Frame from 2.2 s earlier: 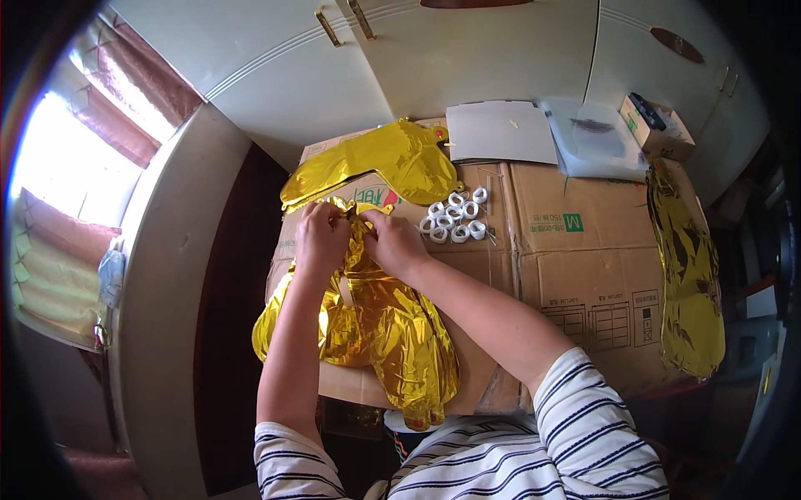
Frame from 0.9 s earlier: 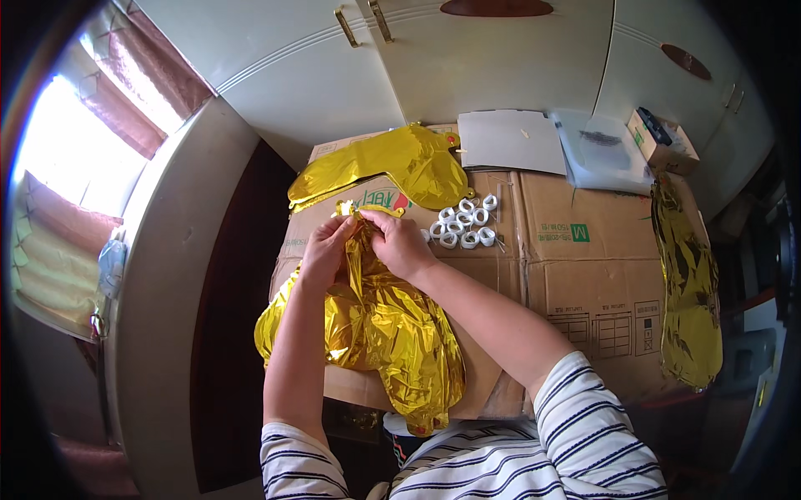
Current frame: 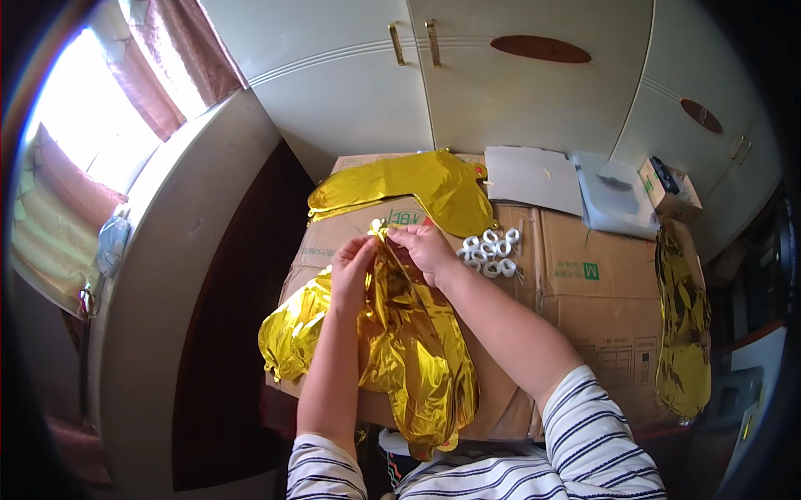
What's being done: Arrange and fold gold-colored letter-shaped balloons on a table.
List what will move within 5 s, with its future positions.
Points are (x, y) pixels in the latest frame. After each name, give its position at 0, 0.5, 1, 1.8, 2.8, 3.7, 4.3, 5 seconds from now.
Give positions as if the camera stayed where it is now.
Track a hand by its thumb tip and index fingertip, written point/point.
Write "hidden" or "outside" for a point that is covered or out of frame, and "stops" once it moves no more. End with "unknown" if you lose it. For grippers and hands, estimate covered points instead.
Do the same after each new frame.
left hand: (372, 240)/(375, 239) (383, 246)/(375, 245) (355, 247)/(348, 237) (380, 249)/(373, 246) (376, 241)/(373, 256) (380, 248)/(382, 256) (384, 254)/(381, 258) (373, 247)/(374, 246)
right hand: (388, 227)/(382, 233) (385, 252)/(380, 236) (393, 248)/(387, 234) (382, 235)/(378, 243) (387, 271)/(383, 235) (395, 260)/(386, 252) (399, 252)/(391, 251) (397, 248)/(411, 245)

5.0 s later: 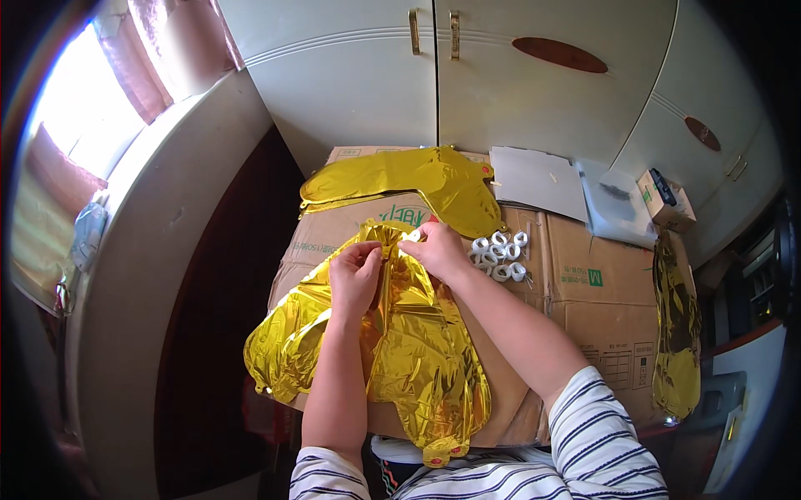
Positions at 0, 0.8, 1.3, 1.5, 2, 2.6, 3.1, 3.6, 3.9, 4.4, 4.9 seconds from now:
left hand: (378, 246)/(378, 244) (309, 244)/(320, 252) (304, 258)/(286, 259) (349, 249)/(338, 241) (381, 214)/(368, 247) (374, 218)/(369, 196) (378, 241)/(375, 222) (369, 239)/(370, 232) (368, 244)/(367, 239) (390, 249)/(369, 244) (386, 249)/(388, 248)
right hand: (402, 247)/(415, 244) (406, 248)/(417, 237) (407, 238)/(416, 232) (408, 235)/(417, 227) (405, 258)/(402, 250) (409, 240)/(413, 233) (431, 248)/(424, 238) (438, 246)/(433, 244) (429, 266)/(429, 264) (427, 266)/(431, 266) (418, 265)/(427, 260)

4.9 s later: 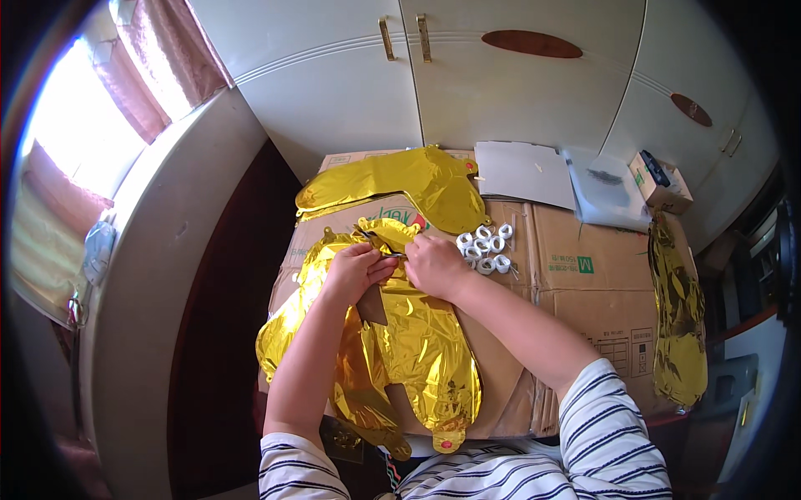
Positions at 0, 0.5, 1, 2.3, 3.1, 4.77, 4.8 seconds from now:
left hand: (376, 249)/(378, 248) (377, 250)/(379, 245) (400, 252)/(394, 254) (398, 258)/(398, 258) stops
right hand: (407, 263)/(415, 257) (408, 245)/(419, 252) (418, 256)/(412, 250) (414, 268)/(411, 253) (409, 261)/(411, 253) (405, 252)/(417, 252) (406, 251)/(417, 251)

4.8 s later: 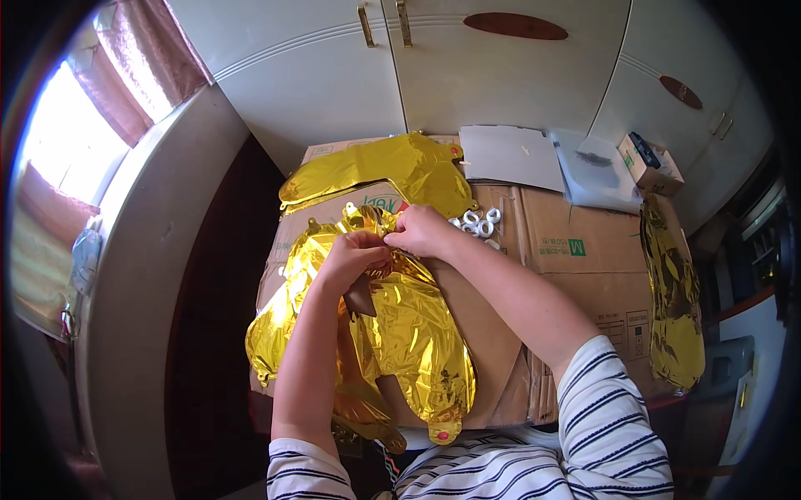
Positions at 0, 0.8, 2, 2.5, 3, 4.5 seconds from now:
gold foil letter A balloon: (390, 317) (391, 318) (392, 318) (389, 315) (388, 317) (359, 329)
left hand: (387, 249)/(386, 245) (388, 248)/(386, 245) (385, 234)/(385, 246) (391, 241)/(389, 249) (395, 242)/(392, 245) (298, 228)/(278, 208)
right hand: (391, 240)/(403, 239) (402, 246)/(409, 238) (412, 248)/(406, 230) (395, 228)/(408, 220) (392, 220)/(406, 211) (392, 225)/(387, 195)

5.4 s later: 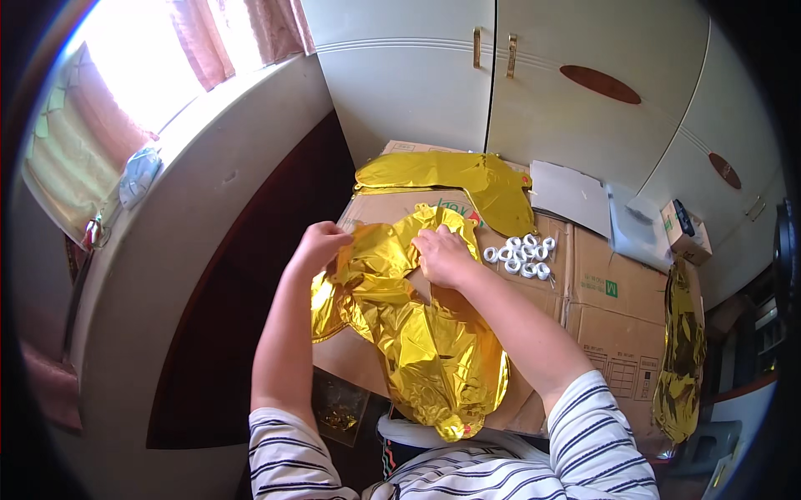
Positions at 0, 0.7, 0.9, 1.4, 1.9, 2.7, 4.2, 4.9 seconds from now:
gold foil letter A balloon: (396, 317) (317, 317) (293, 324) (207, 380) (176, 401) (560, 381) (614, 329) (614, 329)
gold foil letter A balloon: (473, 327) (430, 306) (425, 307) (411, 306) (411, 301) (437, 322) (428, 303) (443, 300)
left hand: (351, 237)/(344, 239) (252, 277)/(253, 269) (210, 303)/(212, 290) (137, 387)/(136, 370) (101, 407)/(95, 387) (493, 372)/(495, 345) (358, 276)/(344, 260) (467, 257)/(431, 258)
right hand: (426, 256)/(421, 248) (424, 256)/(419, 242) (426, 256)/(419, 242) (425, 256)/(420, 240) (423, 250)/(416, 226) (615, 352)/(614, 347) (473, 252)/(479, 233) (427, 222)/(439, 221)

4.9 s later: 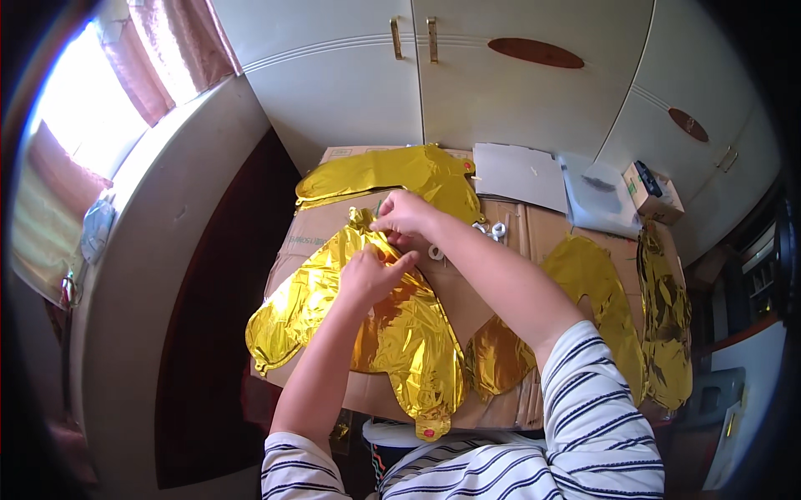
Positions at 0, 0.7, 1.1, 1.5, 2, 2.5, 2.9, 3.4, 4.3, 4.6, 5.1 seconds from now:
gold foil letter A balloon: (591, 306) (591, 306) (591, 306) (591, 306) (591, 306) (591, 306) (591, 306) (591, 306) (567, 331) (566, 341) (560, 340)
gold foil letter A balloon: (378, 315) (377, 315) (376, 313) (366, 315) (368, 321) (361, 311) (363, 308) (361, 318) stops
left hand: (412, 258)/(378, 264) (384, 260)/(388, 266) (383, 254)/(389, 252) (349, 239)/(340, 216) (341, 243)/(341, 245) (286, 268)/(276, 259) (283, 317)/(274, 311) (391, 379)/(383, 339) (465, 391)/(479, 374) (471, 421)/(480, 407) (382, 413)/(381, 401)
right hand: (369, 228)/(381, 224) (395, 249)/(385, 239) (401, 248)/(403, 237) (407, 247)/(399, 242) (402, 249)/(403, 230) (383, 231)/(393, 224) (386, 231)/(399, 213) (452, 354)/(444, 323) (603, 392)/(613, 370) (605, 396)/(615, 375) (609, 376)/(615, 360)

